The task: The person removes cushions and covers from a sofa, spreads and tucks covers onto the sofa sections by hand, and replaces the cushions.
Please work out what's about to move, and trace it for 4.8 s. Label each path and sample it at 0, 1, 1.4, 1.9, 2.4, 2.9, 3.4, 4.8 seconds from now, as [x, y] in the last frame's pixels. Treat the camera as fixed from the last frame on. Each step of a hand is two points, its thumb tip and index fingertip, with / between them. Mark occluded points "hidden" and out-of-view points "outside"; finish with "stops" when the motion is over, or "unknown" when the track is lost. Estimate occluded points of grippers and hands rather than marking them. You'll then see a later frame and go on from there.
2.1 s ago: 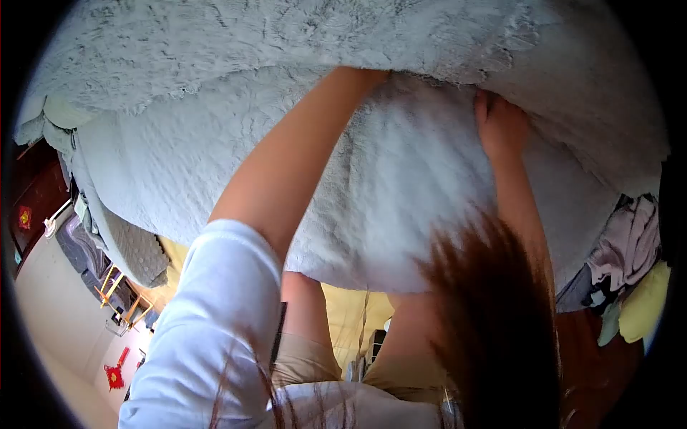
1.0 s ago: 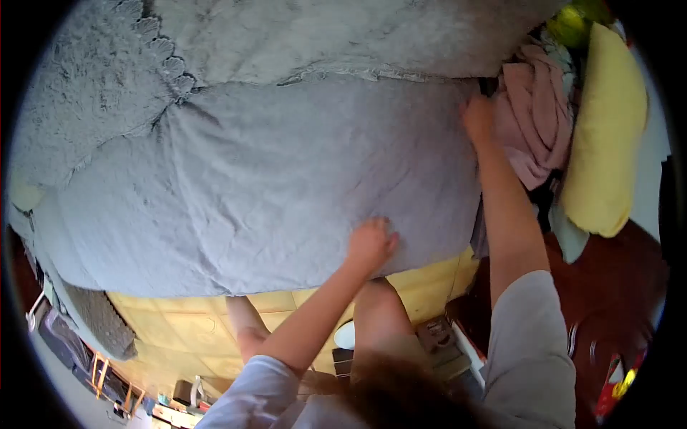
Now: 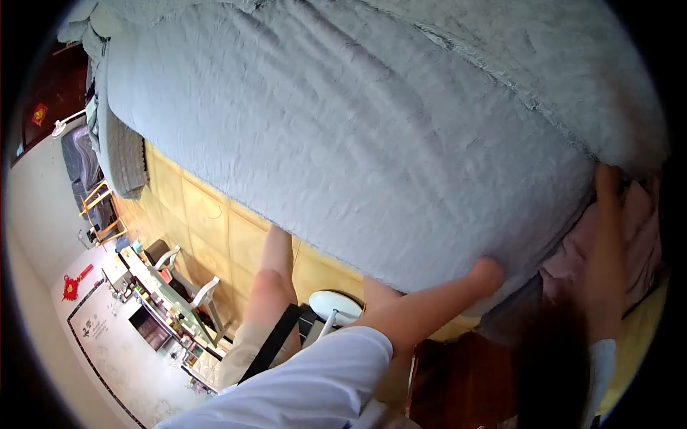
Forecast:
long grey seat cover: [274, 123] [270, 35] stops
left hand: [490, 286]/[488, 285] [278, 239]/[281, 244] [246, 274]/[252, 270] [191, 294]/[200, 290] [141, 274]/[149, 270] [136, 249]/[141, 247] [116, 211]/[116, 213] [88, 135]/[92, 133]
right hand: [598, 154]/[607, 145] [454, 284]/[474, 278] [270, 259]/[283, 247] [145, 280]/[163, 284] [136, 196]/[151, 196] [77, 137]/[84, 132] [89, 135]/[95, 134] [67, 135]/[72, 134]

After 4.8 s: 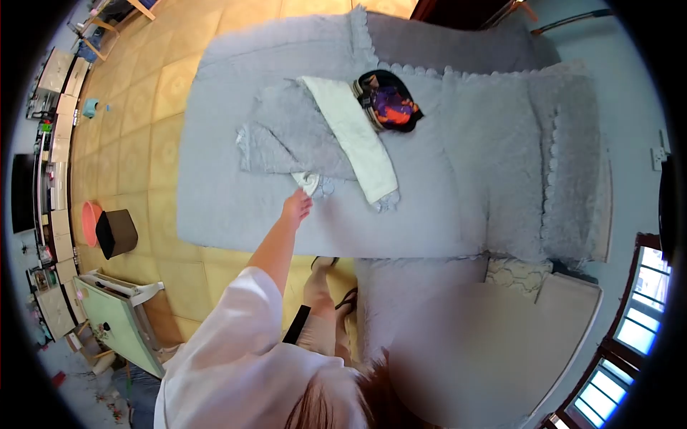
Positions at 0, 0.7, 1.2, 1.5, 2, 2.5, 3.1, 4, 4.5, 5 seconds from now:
fluffy grey scalloped cover: [317, 137] [323, 167] [374, 310] [414, 359] outside outside outside outside outside [533, 378]
left hand: [301, 187]/[306, 195] [307, 223]/[311, 225] [388, 392]/[400, 376] [381, 386]/[373, 377] [434, 354]/[464, 359] [504, 413]/[503, 408] outside [488, 400]/[488, 392] [570, 398]/[575, 398] [599, 318]/[613, 306]
right hand: [386, 373]/[381, 368] [365, 366]/[383, 350] [383, 355]/[393, 342] [415, 404]/[425, 397] outside outside outside outside outside [530, 419]/[533, 422]

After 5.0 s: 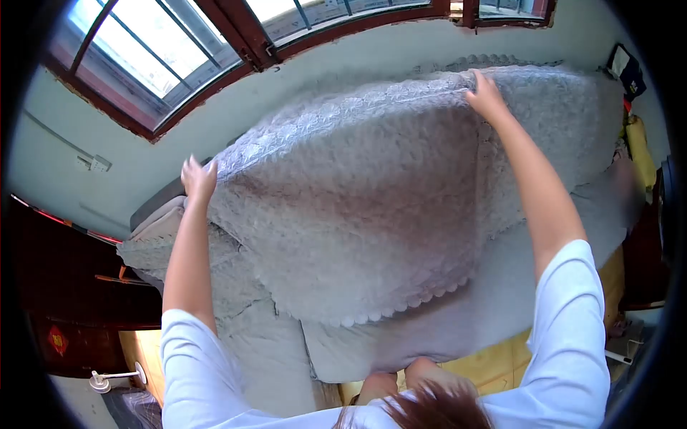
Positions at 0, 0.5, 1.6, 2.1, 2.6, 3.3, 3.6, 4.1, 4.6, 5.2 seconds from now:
fluffy grey scalloped cover: [360, 193] [357, 190] [363, 199] [359, 211] [366, 198] [344, 174] [340, 198] [340, 196] [336, 196] [328, 205]
left hand: [214, 163]/[189, 155] [195, 188]/[201, 194] [338, 343]/[335, 346] [346, 405]/[349, 408] [321, 353]/[328, 352] [184, 167]/[182, 169] [219, 170]/[208, 163] [281, 262]/[269, 268] [308, 278]/[310, 281] [346, 367]/[351, 367]
right hand: [468, 90]/[475, 70] [469, 98]/[476, 98] [483, 237]/[485, 226] [469, 219]/[480, 208] [484, 179]/[486, 171] [484, 40]/[490, 44] [388, 81]/[396, 77] [337, 152]/[349, 150] [330, 148]/[342, 149] [336, 146]/[350, 145]

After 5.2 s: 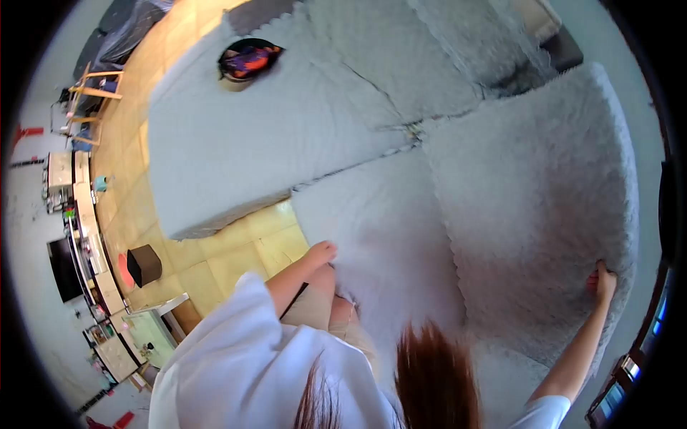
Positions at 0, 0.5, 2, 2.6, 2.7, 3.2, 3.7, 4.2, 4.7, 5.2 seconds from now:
fluffy grey scalloped cover: [531, 209] [517, 186] stops
fluffy grey cover with lace trim: [429, 54] [429, 54] [429, 54] [418, 21] [410, 32] [282, 59] stops
flat beige back cushion: [537, 19] [537, 19] [537, 19] [537, 19] [537, 19] outside outside outside outside outside
left hand: [335, 248]/[334, 251] [215, 291]/[220, 294] [342, 74]/[351, 86] outside/[468, 0] outside/[457, 1] [185, 42]/[194, 42] [329, 32]/[333, 41] [418, 6]/[423, 24] [422, 4]/[420, 18] [296, 66]/[285, 52]
right hand: [600, 262]/[595, 274] [412, 329]/[426, 317] [624, 143]/[631, 136] [584, 48]/[603, 37] outside outside outside outside outside outside

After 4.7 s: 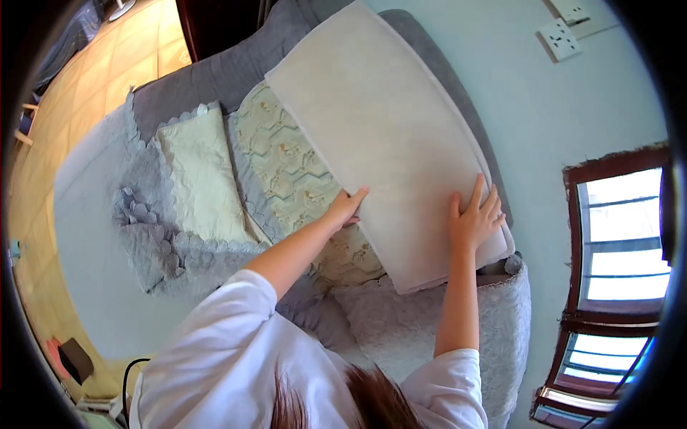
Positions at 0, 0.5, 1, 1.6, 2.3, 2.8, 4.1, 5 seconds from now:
fluffy grey cover with lace trim: [193, 198] [193, 198] [193, 198] [193, 198] [193, 198] [193, 198] [276, 225] [278, 273]
flat beige back cushion: [386, 150] [386, 152] [386, 148] [400, 144] [414, 166] [404, 152] [423, 166] [423, 166]
left hand: [368, 188]/[357, 189] [214, 233]/[199, 210] [180, 234]/[176, 235] [344, 136]/[350, 145] [358, 137]/[364, 152] [186, 211]/[165, 202] [256, 323]/[280, 311] [314, 308]/[317, 297]
right hand: [461, 195]/[483, 176] [459, 195]/[480, 175] [484, 200]/[508, 186] [504, 191]/[506, 199] [501, 188]/[500, 196] [504, 190]/[506, 187] [286, 349]/[299, 316] [307, 386]/[304, 381]

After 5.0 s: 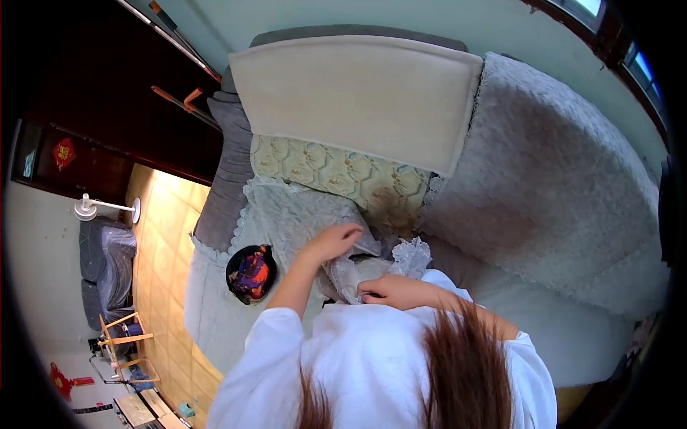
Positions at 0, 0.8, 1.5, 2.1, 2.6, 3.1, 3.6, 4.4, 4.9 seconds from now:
fluffy grey cover with lace trim: [333, 241] [329, 245] [328, 145] [352, 94] [357, 103] [357, 108] [356, 114] [358, 122] [366, 126]
left hand: [356, 241]/[358, 233] [252, 222]/[263, 218] [133, 132]/[143, 114] [314, 36]/[313, 39] [310, 35]/[310, 34] [427, 116]/[411, 115] [415, 132]/[408, 132] [395, 225]/[392, 215] [306, 250]/[308, 253]
right hand: [367, 301]/[370, 300] [412, 288]/[417, 277] [534, 97]/[518, 79] [408, 39]/[413, 34] [412, 41]/[415, 44] [470, 41]/[479, 46] [468, 39]/[461, 29] [406, 105]/[391, 84] [446, 204]/[449, 199]

